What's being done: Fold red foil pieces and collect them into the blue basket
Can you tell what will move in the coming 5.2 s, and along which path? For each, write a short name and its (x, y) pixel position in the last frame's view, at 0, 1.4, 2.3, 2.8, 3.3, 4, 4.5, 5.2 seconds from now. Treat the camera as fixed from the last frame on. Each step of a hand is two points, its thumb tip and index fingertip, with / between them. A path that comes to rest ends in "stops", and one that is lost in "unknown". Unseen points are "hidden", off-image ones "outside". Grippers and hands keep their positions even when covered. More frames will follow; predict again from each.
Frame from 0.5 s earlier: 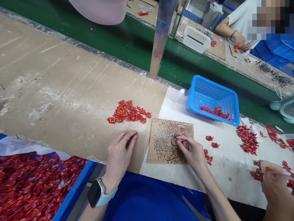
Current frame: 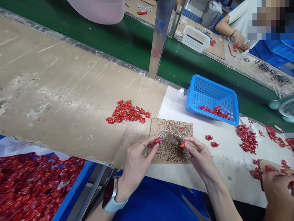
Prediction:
red foil piece: (158, 141) (172, 147) (208, 143) stops
red foil piece: (182, 145) (175, 147) hidden hidden hidden hidden hidden hidden
red foil piece: hidden hidden hidden hidden (114, 141) (124, 147) (129, 145) (153, 146)
red foil piece: hidden hidden (204, 151) (204, 151) (203, 151) (201, 152) (181, 145) (177, 141)
red foil piece: hidden hidden hidden (124, 124) (118, 126) stops
left hand: (156, 143)/(159, 138) (171, 150)/(173, 149) (133, 125)/(131, 113) (135, 137)/(134, 125) (120, 141)/(113, 135) (115, 152)/(122, 147) (127, 149)/(129, 143) (151, 148)/(156, 143)
right hand: (185, 142)/(182, 140) (177, 145)/(178, 144) (201, 154)/(200, 155) (198, 154)/(195, 156) (200, 156)/(197, 157) (201, 155)/(199, 152) (183, 145)/(180, 142) (178, 141)/(176, 139)

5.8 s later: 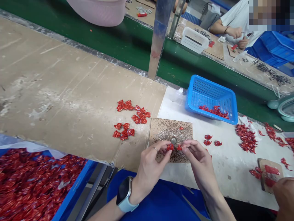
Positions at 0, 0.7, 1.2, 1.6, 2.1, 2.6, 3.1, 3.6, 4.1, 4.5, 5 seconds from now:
red foil piece: (170, 147) (172, 147) (176, 149) (213, 148) hidden hidden hidden hidden hidden (214, 149) (214, 149)
red foil piece: hidden hidden hidden hidden (123, 133) (122, 137) (130, 141) (133, 144) (135, 141) (134, 141) (142, 140)
red foil piece: (117, 134) (117, 134) (117, 134) (117, 134) (109, 130) stops
left hand: (168, 149)/(171, 143) (169, 150)/(172, 146) (173, 151)/(175, 150) (151, 144)/(153, 140) (124, 137)/(121, 132) (123, 138)/(121, 135) (126, 146)/(131, 146) (136, 144)/(135, 140) (135, 144)/(137, 141) (135, 144)/(136, 140) (141, 143)/(142, 139)
right hand: (182, 146)/(182, 144) (177, 146)/(178, 145) (177, 148)/(178, 148) (214, 147)/(215, 147) (207, 153)/(202, 150) (201, 154)/(200, 155) (202, 156)/(199, 156) (204, 154)/(200, 151) (202, 151)/(200, 150) (205, 158)/(201, 156) (201, 153)/(199, 154)

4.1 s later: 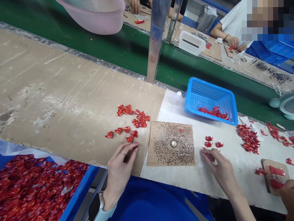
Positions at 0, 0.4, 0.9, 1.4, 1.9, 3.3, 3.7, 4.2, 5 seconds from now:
red foil piece: (135, 145) (135, 145) (143, 144) (145, 146) (148, 148) (168, 154) (170, 155) (187, 142) (199, 134)
red foil piece: (202, 151) (202, 154) (200, 154) (200, 150) (177, 143) (172, 154) (172, 154) hidden hidden
left hand: (136, 148)/(137, 145) (135, 148)/(136, 144) (141, 148)/(142, 143) (145, 149)/(147, 144) (147, 150)/(150, 146) (167, 155)/(165, 161) (168, 159)/(165, 167) (163, 154)/(164, 149) (135, 140)/(132, 134)
right hand: (203, 153)/(201, 153) (206, 160)/(202, 158) (202, 155)/(200, 156) (201, 152)/(198, 150) (177, 144)/(181, 145) (176, 151)/(183, 156) (176, 152)/(182, 159) (191, 139)/(197, 143) (204, 147)/(202, 149)

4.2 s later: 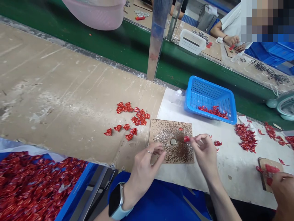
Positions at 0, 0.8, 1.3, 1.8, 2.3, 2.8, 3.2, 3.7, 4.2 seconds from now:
red foil piece: (187, 139) (199, 132) stops
red foil piece: (129, 137) (130, 137) (129, 140) (135, 142) (135, 143) (159, 147) (167, 149) (167, 149) (180, 147)
red foil piece: hidden (203, 146) (200, 146) (179, 141) (174, 141) (180, 147) (172, 149) (169, 149) hidden
left hand: (163, 151)/(164, 147) (135, 138)/(132, 132) (131, 142)/(129, 137) (135, 143)/(136, 139) (134, 144)/(138, 141) (158, 148)/(161, 144) (165, 151)/(163, 155) (166, 153)/(163, 162) (167, 154)/(167, 153)
right hand: (191, 137)/(197, 141) (203, 145)/(201, 147) (198, 147)/(197, 145) (180, 141)/(178, 139) (174, 141)/(173, 139) (183, 145)/(181, 142) (176, 148)/(176, 146) (174, 148)/(173, 148) (186, 144)/(187, 142)

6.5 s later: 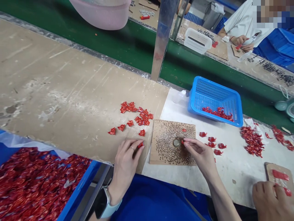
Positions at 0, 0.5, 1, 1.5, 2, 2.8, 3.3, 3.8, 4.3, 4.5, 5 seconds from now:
red foil piece: (140, 145) (141, 146) (153, 140) (149, 139) (156, 143) (168, 150) (171, 150) (173, 152) (206, 150) (207, 144) (207, 141)
red foil piece: (183, 142) (178, 143) (182, 145) (185, 147) (188, 149) (174, 149) (174, 150) (176, 151) hidden hidden hidden
left hand: (142, 145)/(143, 141) (142, 146)/(144, 143) (151, 146)/(156, 142) (150, 140)/(149, 142) (154, 144)/(157, 142) (168, 152)/(174, 148) (168, 153)/(170, 146) (172, 154)/(176, 150) (159, 149)/(163, 146) (155, 146)/(158, 144) (143, 136)/(143, 130)
right hand: (184, 143)/(182, 140) (178, 142)/(176, 141) (185, 144)/(182, 140) (189, 146)/(188, 142) (192, 149)/(190, 147) (178, 149)/(179, 148) (178, 149)/(179, 149) (179, 149)/(180, 149) (207, 147)/(208, 149) (211, 143)/(210, 144) (213, 158)/(210, 158)

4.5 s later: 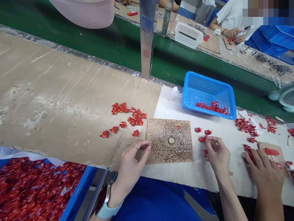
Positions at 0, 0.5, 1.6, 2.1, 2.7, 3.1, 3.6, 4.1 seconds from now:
red foil piece: (136, 133) (136, 133) (137, 134) (139, 133) (140, 129) (138, 133) (140, 138) (141, 139)
red foil piece: hidden (206, 151) (199, 143) (200, 147) (195, 143) (197, 145) (189, 142) (173, 140)
left hand: (148, 146)/(151, 144) (136, 137)/(136, 131) (136, 138)/(136, 135) (139, 135)/(139, 132) (142, 129)/(139, 128) (140, 133)/(139, 130) (140, 140)/(140, 135) (141, 142)/(142, 134)
right hand: (206, 138)/(205, 139) (208, 153)/(206, 153) (199, 143)/(196, 143) (199, 148)/(197, 147) (196, 143)/(192, 140) (198, 145)/(195, 143) (189, 139)/(187, 137) (174, 140)/(174, 141)

